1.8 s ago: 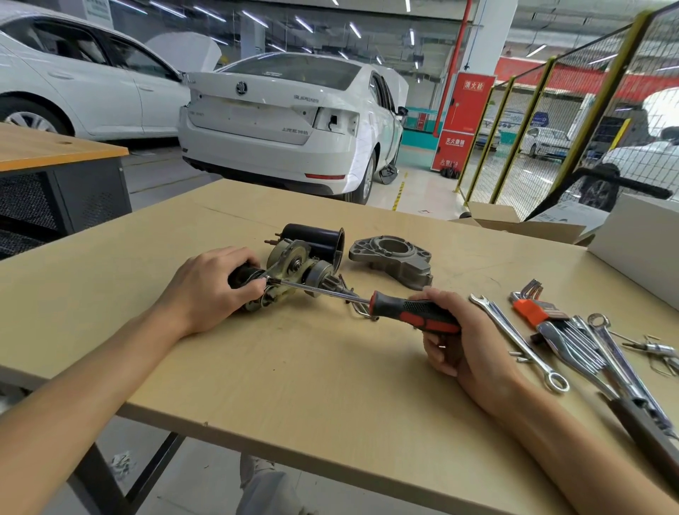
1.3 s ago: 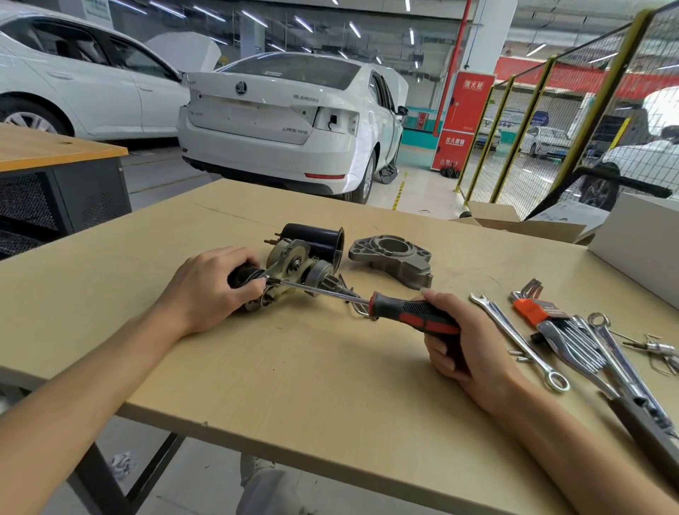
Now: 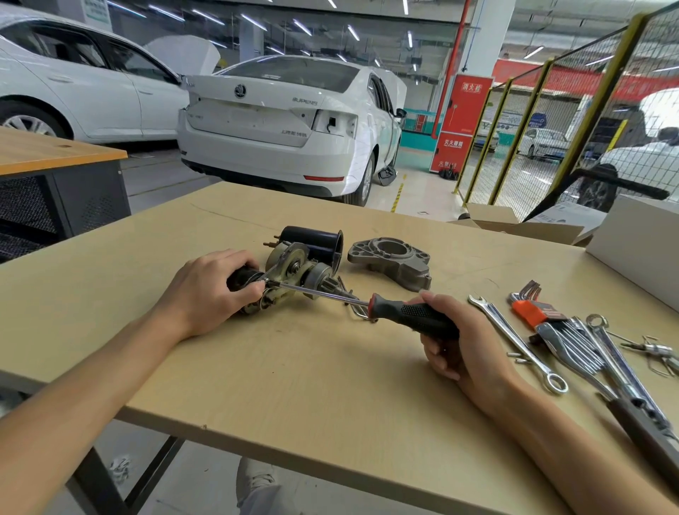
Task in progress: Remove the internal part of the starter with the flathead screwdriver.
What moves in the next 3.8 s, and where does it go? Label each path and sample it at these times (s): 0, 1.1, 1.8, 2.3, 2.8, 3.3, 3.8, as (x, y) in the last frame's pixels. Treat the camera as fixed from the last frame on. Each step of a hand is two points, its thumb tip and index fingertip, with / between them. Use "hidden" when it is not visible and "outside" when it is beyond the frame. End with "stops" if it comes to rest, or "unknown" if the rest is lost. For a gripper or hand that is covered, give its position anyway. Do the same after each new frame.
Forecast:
right hand: (420, 291)/(404, 312) (419, 303)/(403, 310) (422, 297)/(408, 319) (412, 308)/(408, 311) (423, 295)/(413, 321) stops

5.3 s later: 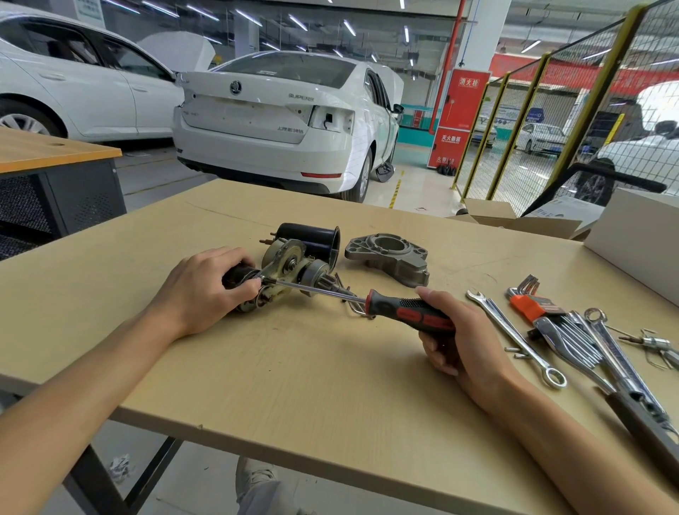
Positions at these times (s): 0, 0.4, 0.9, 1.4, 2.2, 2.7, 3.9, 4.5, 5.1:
right hand: (417, 289)/(409, 318) (418, 289)/(411, 320) (418, 289)/(410, 319) (418, 289)/(411, 318) (418, 289)/(410, 319) (417, 289)/(410, 319) (422, 287)/(401, 310) (411, 303)/(404, 298) (437, 274)/(402, 306)

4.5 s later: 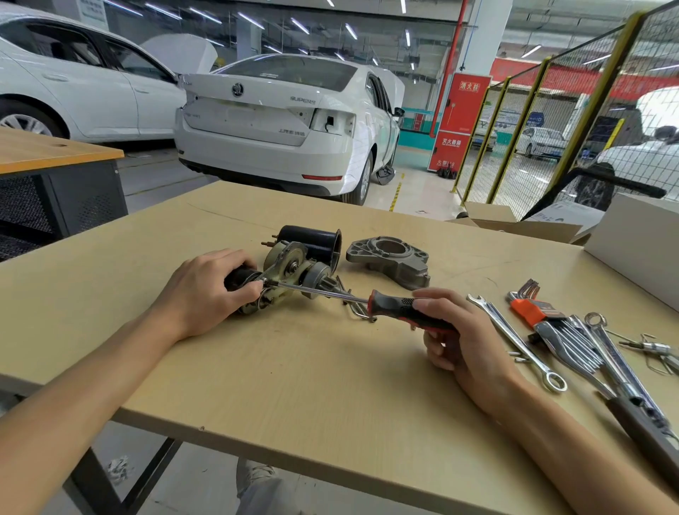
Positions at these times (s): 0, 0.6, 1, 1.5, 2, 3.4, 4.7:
red and black flathead screwdriver: (380, 305) (380, 308) (380, 304) (380, 305) (393, 308) (406, 294) (413, 314)
black cylindrical starter solenoid: (238, 279) (237, 280) (237, 280) (237, 279) (238, 286) (225, 270) (230, 281)
left hand: (260, 280)/(255, 277) (259, 281)/(253, 276) (260, 281)/(254, 275) (259, 270)/(252, 280) (253, 258)/(248, 274) (292, 277)/(276, 281) (334, 324)/(309, 316)
right hand: (413, 307)/(405, 302) (439, 278)/(403, 309) (417, 306)/(404, 303) (418, 289)/(404, 315) (439, 289)/(428, 312) (441, 279)/(437, 298) (321, 326)/(323, 335)

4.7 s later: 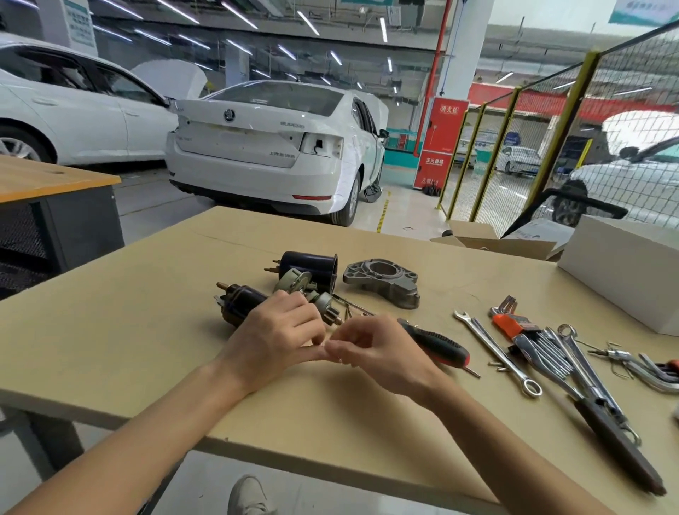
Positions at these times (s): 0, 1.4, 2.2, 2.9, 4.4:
black cylindrical starter solenoid: (243, 304) (237, 314) (254, 307) (261, 303) (253, 297)
starter drive gear and shaft assembly: (315, 298) (288, 298) (286, 289) (293, 280) (300, 296)
metal plunger with plastic fork lever: hidden (288, 326) (291, 312) (290, 309) (363, 316)
left hand: (337, 340)/(313, 334) (246, 276)/(250, 280) (277, 299)/(264, 307) (280, 278)/(265, 294) (270, 273)/(260, 298)
right hand: (325, 342)/(327, 350) (292, 347)/(287, 318) (275, 328)/(277, 276) (293, 331)/(296, 312) (358, 312)/(366, 298)

